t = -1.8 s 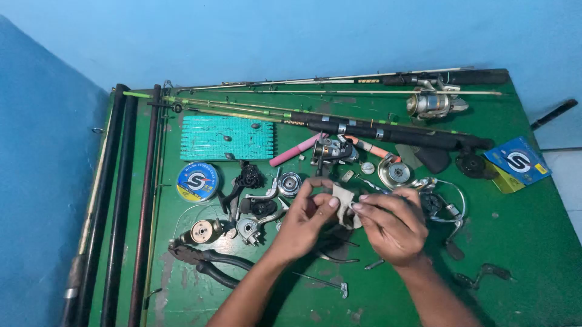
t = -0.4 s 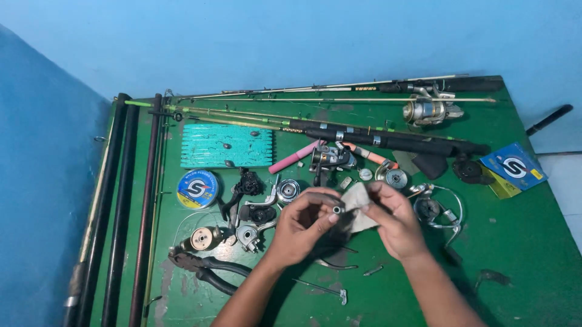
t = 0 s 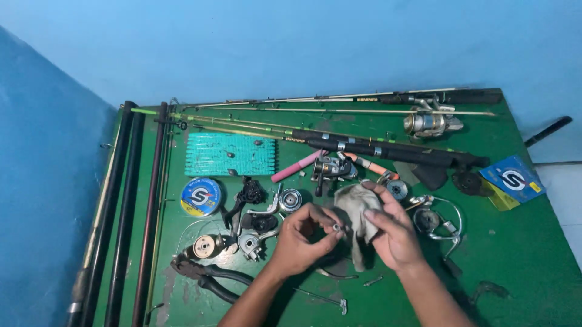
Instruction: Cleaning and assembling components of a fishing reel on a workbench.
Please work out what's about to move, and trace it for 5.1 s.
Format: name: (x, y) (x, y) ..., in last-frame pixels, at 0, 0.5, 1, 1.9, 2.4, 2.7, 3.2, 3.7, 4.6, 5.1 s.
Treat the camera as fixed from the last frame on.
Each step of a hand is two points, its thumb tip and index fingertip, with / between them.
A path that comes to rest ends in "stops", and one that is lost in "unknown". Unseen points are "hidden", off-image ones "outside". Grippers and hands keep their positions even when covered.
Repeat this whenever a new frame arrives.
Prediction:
grey cleaning cloth: (357, 214) (352, 211) (349, 227) (346, 233) (346, 233) (342, 233) (356, 216) (363, 189) (358, 198) (354, 217)
small metal reel bearing: (336, 227) (338, 218) (343, 223) (345, 229) (344, 230) (341, 225) (328, 212) (334, 213) hidden hidden
left hand: (341, 234)/(327, 229) (338, 226)/(338, 215) (339, 231)/(340, 222) (337, 234)/(337, 230) (338, 236)/(339, 231) (336, 231)/(335, 224) (328, 215)/(325, 205) (350, 241)/(341, 206) (342, 219)/(343, 212) (341, 219)/(342, 212)
right hand: (368, 213)/(365, 185) (379, 220)/(371, 182) (348, 227)/(349, 201) (347, 235)/(342, 208) (346, 237)/(342, 211) (347, 226)/(342, 202) (382, 210)/(368, 197) (413, 217)/(389, 171) (372, 197)/(393, 173) (355, 220)/(349, 204)

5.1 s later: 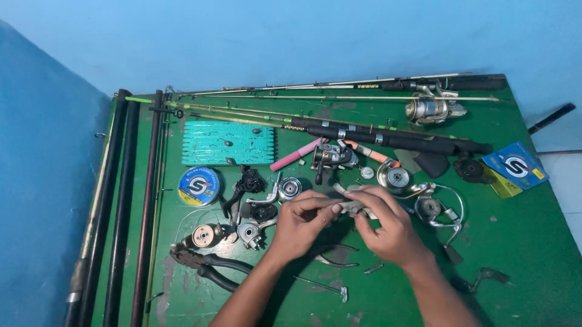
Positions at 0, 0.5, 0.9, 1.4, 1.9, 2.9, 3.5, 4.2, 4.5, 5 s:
grey cleaning cloth: (353, 206) (360, 217) (364, 223) (357, 215) (359, 213) (372, 215) (363, 219) (360, 219) (355, 228) (351, 231)
left hand: (339, 209)/(340, 201) (343, 218)/(325, 204) (342, 223)/(334, 208) (339, 214)/(335, 200) (335, 210)/(334, 210) (339, 207)/(340, 190) (331, 201)/(338, 188) (340, 209)/(334, 193) (349, 215)/(341, 199) (340, 214)/(336, 203)
right hand: (354, 209)/(347, 193) (349, 212)/(346, 206) (350, 220)/(352, 214) (349, 216)/(350, 197) (350, 212)/(345, 195) (352, 203)/(349, 199) (350, 204)/(345, 204) (347, 205)/(351, 191) (354, 204)/(349, 202) (351, 206)/(344, 206)

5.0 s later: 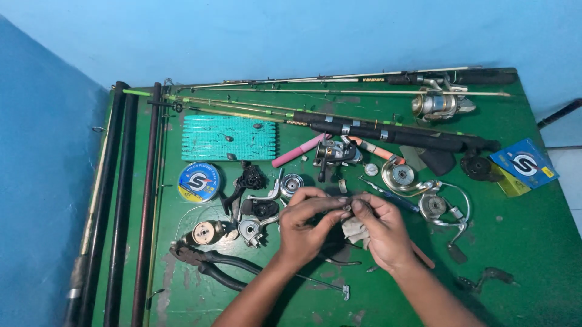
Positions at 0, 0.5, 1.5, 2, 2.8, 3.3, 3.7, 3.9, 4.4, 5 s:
grey cleaning cloth: (356, 229) (355, 227) (359, 228) (362, 226) (372, 215) (368, 221) stops
left hand: (345, 212)/(342, 201) (345, 209)/(343, 204) (345, 209)/(342, 201) (342, 208)/(340, 208) (334, 205)/(329, 204) (343, 210)/(342, 208) (339, 210)/(336, 209) (337, 205)/(336, 204) (342, 210)/(341, 209) (340, 210)/(338, 209)
right hand: (355, 204)/(349, 203) (353, 204)/(348, 203) (349, 206)/(351, 197) (346, 208)/(352, 195) (355, 212)/(365, 193) (343, 220)/(348, 203) (350, 214)/(354, 209) (349, 215)/(355, 205) (349, 210)/(351, 207) (352, 214)/(354, 209)

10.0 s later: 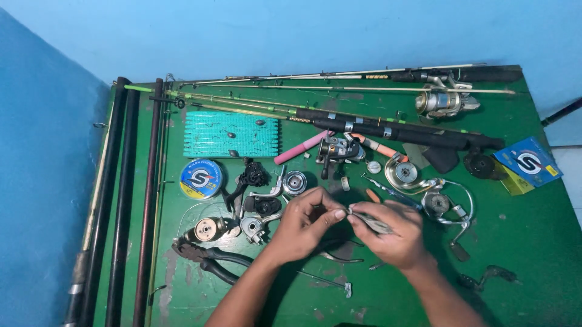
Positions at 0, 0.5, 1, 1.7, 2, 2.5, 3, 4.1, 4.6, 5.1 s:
grey cleaning cloth: (374, 223) (373, 223) (383, 211) (375, 219) (376, 219) (375, 216) stops
small metal reel bearing: (349, 212) (350, 212) (367, 202) (351, 210) (354, 213) (356, 210) (352, 206) (358, 207) (355, 210) (353, 209)
left hand: (344, 214)/(337, 214) (343, 211)/(337, 211) (352, 227)/(349, 194) (342, 207)/(339, 211) (343, 207)/(339, 210) (340, 201)/(338, 205) (340, 201)/(338, 203) (340, 198)/(338, 198) (341, 201)/(339, 201) (336, 198)/(336, 198)
right hand: (350, 212)/(351, 208) (350, 213)/(354, 210) (367, 208)/(365, 200) (353, 215)/(351, 207) (354, 217)/(352, 211) (356, 216)/(355, 208) (349, 211)/(348, 202) (353, 214)/(358, 197) (350, 213)/(351, 205) (350, 213)/(351, 204)

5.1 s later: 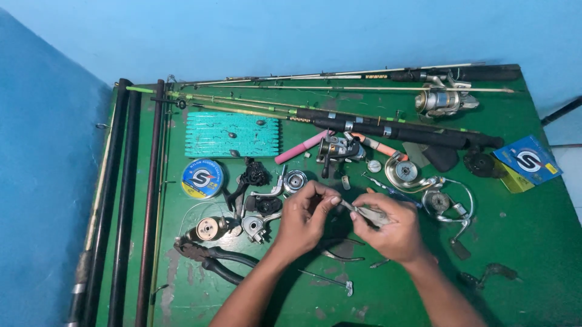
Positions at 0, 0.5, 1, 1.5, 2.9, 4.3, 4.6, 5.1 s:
left hand: (337, 198)/(337, 198) (351, 211)/(351, 207) (350, 211)/(348, 212) (348, 209)/(348, 210) (345, 204)/(344, 204) (345, 203)/(343, 204) (340, 201)/(340, 201) (344, 206)/(344, 199)

